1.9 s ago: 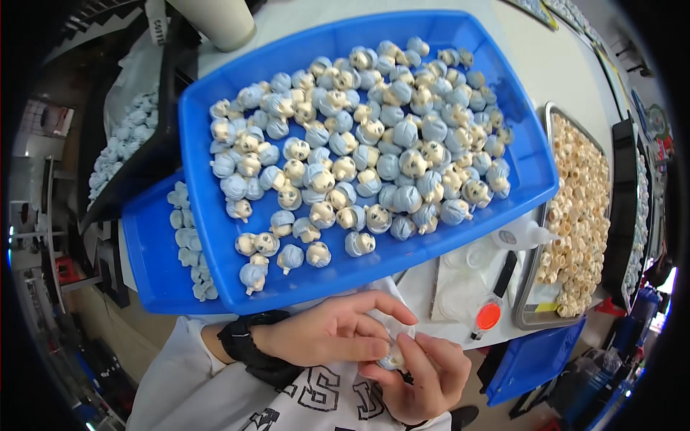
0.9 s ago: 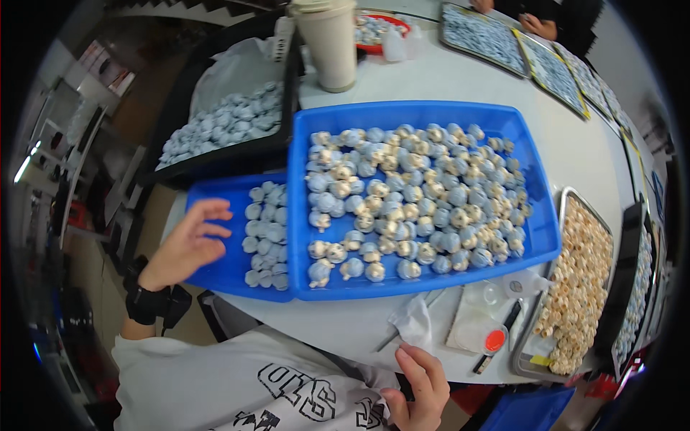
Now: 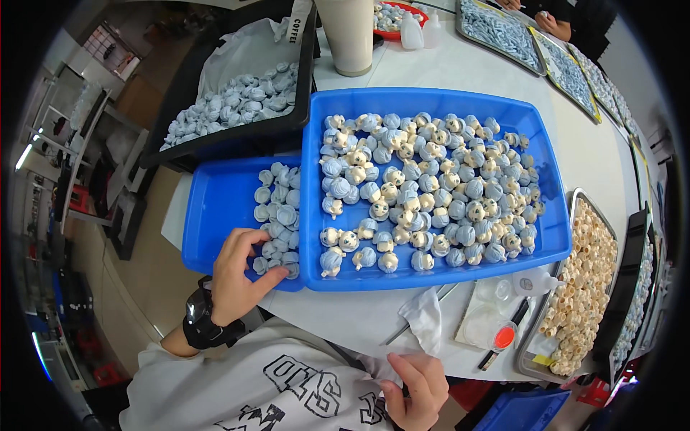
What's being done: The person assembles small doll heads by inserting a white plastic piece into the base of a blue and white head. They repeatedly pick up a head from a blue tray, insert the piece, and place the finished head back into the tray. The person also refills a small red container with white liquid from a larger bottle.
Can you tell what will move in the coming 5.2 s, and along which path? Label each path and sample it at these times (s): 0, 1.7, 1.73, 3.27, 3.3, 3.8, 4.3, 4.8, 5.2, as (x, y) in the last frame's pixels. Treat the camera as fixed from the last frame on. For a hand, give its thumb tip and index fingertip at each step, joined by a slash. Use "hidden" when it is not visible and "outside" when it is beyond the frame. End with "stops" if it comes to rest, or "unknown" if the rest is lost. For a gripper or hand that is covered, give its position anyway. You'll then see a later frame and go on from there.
bunch of light blue doll hair pieces: (270, 259) (261, 258) (259, 256) (400, 333) (402, 335) (403, 324) (400, 332) (401, 325) (401, 325)
cream doll face piece: hidden hidden hidden (420, 387) (420, 387) (504, 378) (502, 352) (501, 354) (495, 372)
left hand: (280, 271)/(267, 241) (274, 258)/(266, 247) (269, 256)/(263, 246) (425, 343)/(424, 357) (426, 346)/(424, 359) (424, 339)/(426, 344) (423, 358)/(429, 356) (420, 346)/(434, 344) (418, 357)/(431, 343)
right hand: (390, 381)/(399, 359) (402, 375)/(404, 367) (404, 375)/(406, 367) (390, 396)/(424, 372) (392, 392)/(426, 371) (478, 386)/(519, 373) (484, 358)/(516, 342) (482, 360)/(514, 347) (467, 378)/(503, 364)

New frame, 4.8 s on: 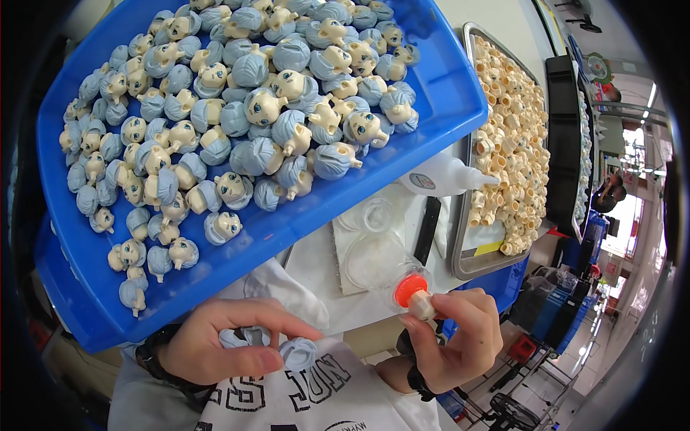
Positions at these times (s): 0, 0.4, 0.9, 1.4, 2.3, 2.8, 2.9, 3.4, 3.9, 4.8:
bunch of light blue doll hair pieces: (245, 338) (249, 334) (250, 339) (259, 341) (254, 361) (248, 336) (263, 318) (253, 342) (255, 329) (251, 335)
cream doll face piece: (422, 306) (421, 340) (322, 365) (321, 361) (308, 398) hidden hidden hidden hidden hidden
light blue doll hair piece: (299, 353) (306, 348) (305, 355) (309, 360) (291, 384) hidden hidden hidden hidden hidden
cream doll face piece: hidden hidden hidden hidden hidden hidden hidden (504, 266) (400, 377) (417, 301)
left hand: (283, 361)/(311, 332) (292, 370)/(308, 330) (294, 376)/(313, 336) (302, 371)/(317, 313) (272, 404)/(280, 371) (246, 372)/(279, 317) (270, 349)/(290, 303) (271, 350)/(286, 354) (287, 357)/(314, 327) (287, 364)/(310, 334)
right hand: (399, 315)/(438, 298) (385, 352)/(427, 335) (308, 366)/(335, 355) (294, 375)/(325, 343) (315, 408)/(346, 364) (492, 233)/(495, 223) (488, 236)/(488, 229) (500, 274)/(515, 262) (392, 388)/(410, 376) (406, 309)/(435, 289)

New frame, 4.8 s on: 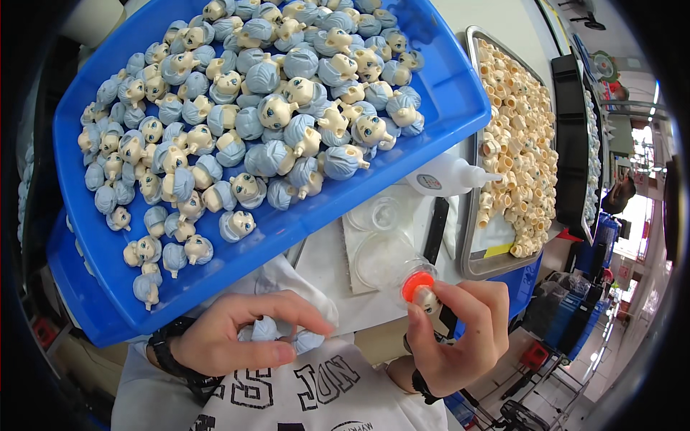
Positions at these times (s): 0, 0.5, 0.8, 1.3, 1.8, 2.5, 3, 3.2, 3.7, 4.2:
bunch of light blue doll hair pieces: (262, 331) (260, 325) (261, 331) (256, 337) (258, 348) (282, 339) (264, 360) (213, 341) (270, 380) (257, 332)
cream doll face piece: (426, 300) (418, 349) (331, 354) (326, 359) (323, 370) (330, 363) (290, 387) hidden hidden hidden
light blue doll hair piece: (308, 342) (313, 337) (314, 343) (313, 348) (315, 359) (320, 357) hidden hidden hidden hidden
cream doll face piece: hidden hidden hidden hidden hidden hidden hidden hidden (512, 250) (411, 358)
left hand: (296, 360)/(321, 332) (298, 352)/(311, 319) (303, 358)/(314, 324) (301, 368)/(312, 336) (298, 376)/(321, 344) (315, 361)/(321, 346) (265, 384)/(295, 359) (155, 338)/(218, 338) (270, 375)/(284, 390) (270, 304)/(311, 307)
right hand: (416, 308)/(443, 288) (382, 355)/(426, 345) (305, 365)/(348, 353) (299, 365)/(341, 362) (298, 372)/(336, 363) (319, 359)/(329, 335) (314, 401)/(330, 349) (493, 296)/(528, 270) (511, 253)/(520, 248) (403, 369)/(425, 355)

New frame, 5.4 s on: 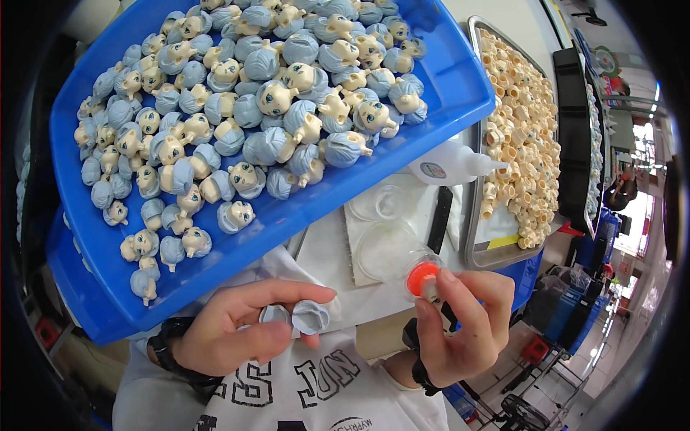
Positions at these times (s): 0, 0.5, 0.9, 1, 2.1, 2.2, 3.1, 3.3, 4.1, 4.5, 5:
bunch of light blue doll hair pieces: (275, 317) (278, 321) (275, 323) (277, 321) (285, 338) (286, 348) (215, 336) (252, 334) (278, 354) (280, 349) (264, 354)
cream doll face piece: (430, 289) (434, 296) (435, 295) (437, 298) (328, 353) (323, 367) hidden hidden hidden hidden hidden
light blue doll hair piece: (310, 317) (309, 327) (315, 334) (321, 329) (323, 355) (318, 368) hidden hidden hidden hidden hidden
cream doll face piece: hidden hidden hidden hidden hidden hidden (528, 243) (523, 241) (315, 382) (317, 371) (450, 314)
left hand: (286, 326)/(318, 294) (285, 323)/(316, 312) (296, 343)/(323, 309) (300, 344)/(325, 306) (314, 355)/(331, 295) (314, 367)/(335, 310) (165, 326)/(219, 274) (249, 352)/(268, 277) (308, 379)/(322, 356) (305, 366)/(313, 366) (317, 369)/(336, 339)
right hand: (417, 302)/(443, 275) (420, 305)/(449, 289) (423, 303)/(453, 292) (419, 309)/(452, 300) (308, 358)/(329, 330) (303, 370)/(331, 340) (529, 257)/(540, 249) (519, 245)/(530, 243) (311, 380)/(327, 367) (296, 376)/(337, 369) (431, 330)/(466, 308)

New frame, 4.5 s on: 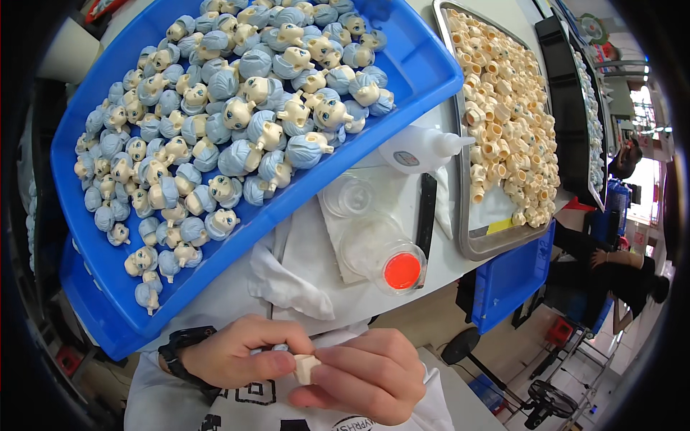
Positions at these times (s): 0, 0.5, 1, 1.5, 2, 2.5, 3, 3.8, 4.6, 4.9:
bunch of light blue doll hair pieces: (272, 349) (257, 354) (242, 335) hidden hidden hidden hidden hidden (291, 369) (292, 358)
cream doll face piece: (306, 369) (434, 306) (411, 282) (421, 287) (320, 343) hidden hidden hidden hidden hidden
light blue doll hair piece: (280, 349) (298, 345) (289, 335) (287, 326) (304, 327) hidden hidden hidden hidden hidden
cream doll face piece: hidden hidden hidden hidden hidden (527, 221) (527, 221) (532, 226) (320, 380) (351, 370)
left hand: (295, 364)/(307, 365) (307, 368)/(327, 337) (279, 351)/(306, 311) (262, 324)/(300, 306) (276, 340)/(293, 307) (255, 330)/(254, 279) (279, 370)/(281, 347) (274, 382)/(295, 356) (291, 387)/(319, 359) (276, 362)/(305, 340)
right hand: (286, 375)/(321, 366) (419, 324)/(451, 299) (414, 298)/(420, 269) (419, 298)/(436, 281) (312, 355)/(322, 345) (306, 392)/(314, 366) (312, 363)/(308, 350) (524, 237)/(536, 219) (325, 381)/(321, 385) (361, 363)/(367, 363)

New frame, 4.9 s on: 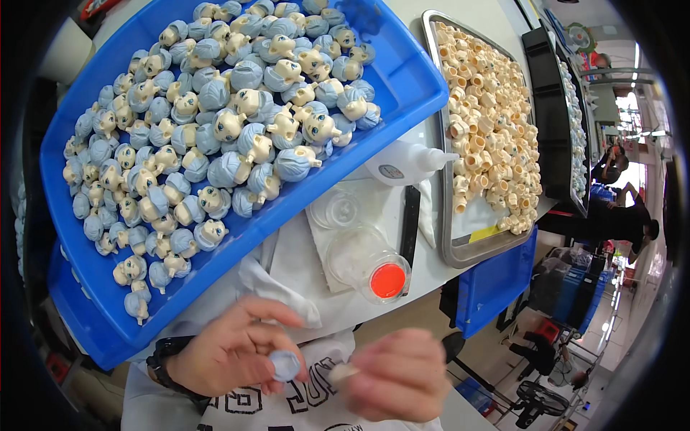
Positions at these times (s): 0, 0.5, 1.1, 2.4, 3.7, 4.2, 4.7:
bunch of light blue doll hair pieces: (284, 365) (283, 351) (286, 351) (302, 360) hidden hidden hidden
cream doll face piece: (343, 375) (399, 294) (403, 295) (308, 373) hidden hidden hidden
left hand: (269, 370)/(295, 348) (277, 373)/(297, 326) (277, 377)/(286, 329) (289, 381)/(298, 343) (99, 343)/(269, 309) (121, 328)/(66, 282) (120, 319)/(70, 254)
right hand: (351, 368)/(358, 368) (403, 307)/(406, 280) (405, 305)/(412, 287) (306, 376)/(310, 358) outside unknown

